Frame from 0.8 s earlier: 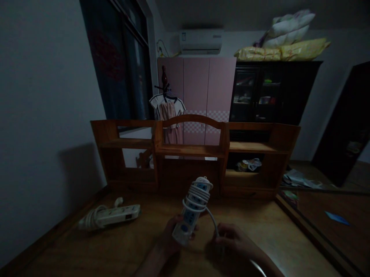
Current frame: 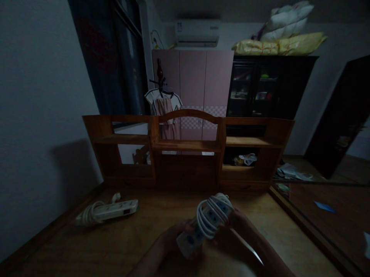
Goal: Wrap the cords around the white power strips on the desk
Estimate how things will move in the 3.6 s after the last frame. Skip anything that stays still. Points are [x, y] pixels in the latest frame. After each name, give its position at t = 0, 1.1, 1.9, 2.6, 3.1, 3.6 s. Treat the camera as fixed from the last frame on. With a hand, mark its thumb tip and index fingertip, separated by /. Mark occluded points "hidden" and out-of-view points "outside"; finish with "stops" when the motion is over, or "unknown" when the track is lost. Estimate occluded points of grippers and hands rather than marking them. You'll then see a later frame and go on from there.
white power strip with blue sockets: [205, 225] [187, 199] [211, 243] [189, 202] [190, 201] [211, 244]
left hand: [194, 230]/[209, 230] [188, 211]/[194, 208] [197, 248]/[208, 249] [188, 206]/[193, 208] [186, 204]/[195, 209] [201, 241]/[209, 259]
right hand: [226, 210]/[224, 214] [227, 207]/[223, 205] [233, 204]/[228, 206] [245, 200]/[240, 196] unknown

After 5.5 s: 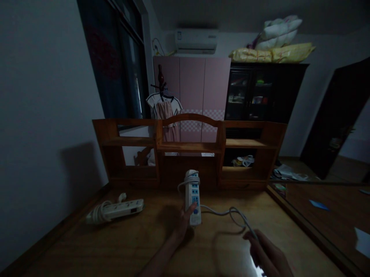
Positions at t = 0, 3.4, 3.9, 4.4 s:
white power strip with blue sockets: [193, 198] [212, 244] [203, 213] [213, 248]
left hand: [195, 204]/[194, 202] [196, 236]/[208, 251] [195, 210]/[210, 224] [198, 238]/[207, 254]

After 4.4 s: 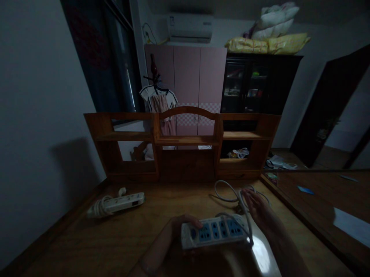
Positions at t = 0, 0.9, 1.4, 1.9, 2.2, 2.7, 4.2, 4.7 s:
white power strip with blue sockets: [214, 231] [200, 192] [208, 207] [206, 199] [207, 203] [203, 218] [194, 202] [200, 206]
left hand: [199, 223]/[208, 237] [199, 198]/[201, 197] [203, 204]/[211, 216] [203, 204]/[208, 205] [204, 209]/[209, 202] [201, 215]/[211, 222] [193, 191]/[203, 194] [202, 195]/[209, 202]
right hand: [252, 191]/[245, 194] [236, 212]/[233, 211] [256, 202]/[257, 203] [268, 212]/[268, 213] [264, 218]/[258, 221] [238, 222]/[229, 214] unknown

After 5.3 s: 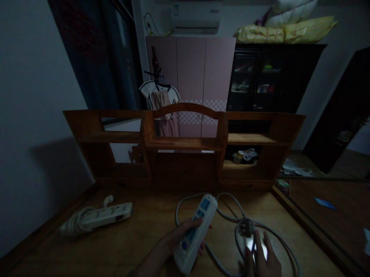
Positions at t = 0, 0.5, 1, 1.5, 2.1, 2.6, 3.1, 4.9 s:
white power strip with blue sockets: [196, 232] [196, 233] [195, 236] [199, 248] [175, 217] [174, 220] hidden [170, 226]
left hand: [200, 218]/[209, 226] [198, 220]/[206, 229] [199, 226]/[206, 233] [208, 261]/[209, 248] [174, 202]/[186, 201] [172, 203]/[180, 202] unknown
right hand: [248, 253]/[257, 232] [251, 260]/[246, 236] [244, 261]/[241, 240] [243, 260]/[240, 241] stops

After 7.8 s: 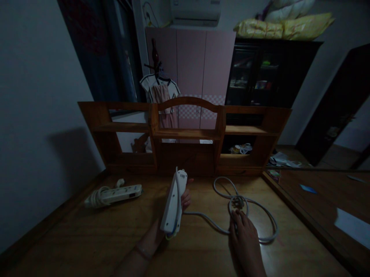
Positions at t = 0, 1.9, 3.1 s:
left hand: [181, 189]/[189, 180] [176, 180]/[185, 185] unknown

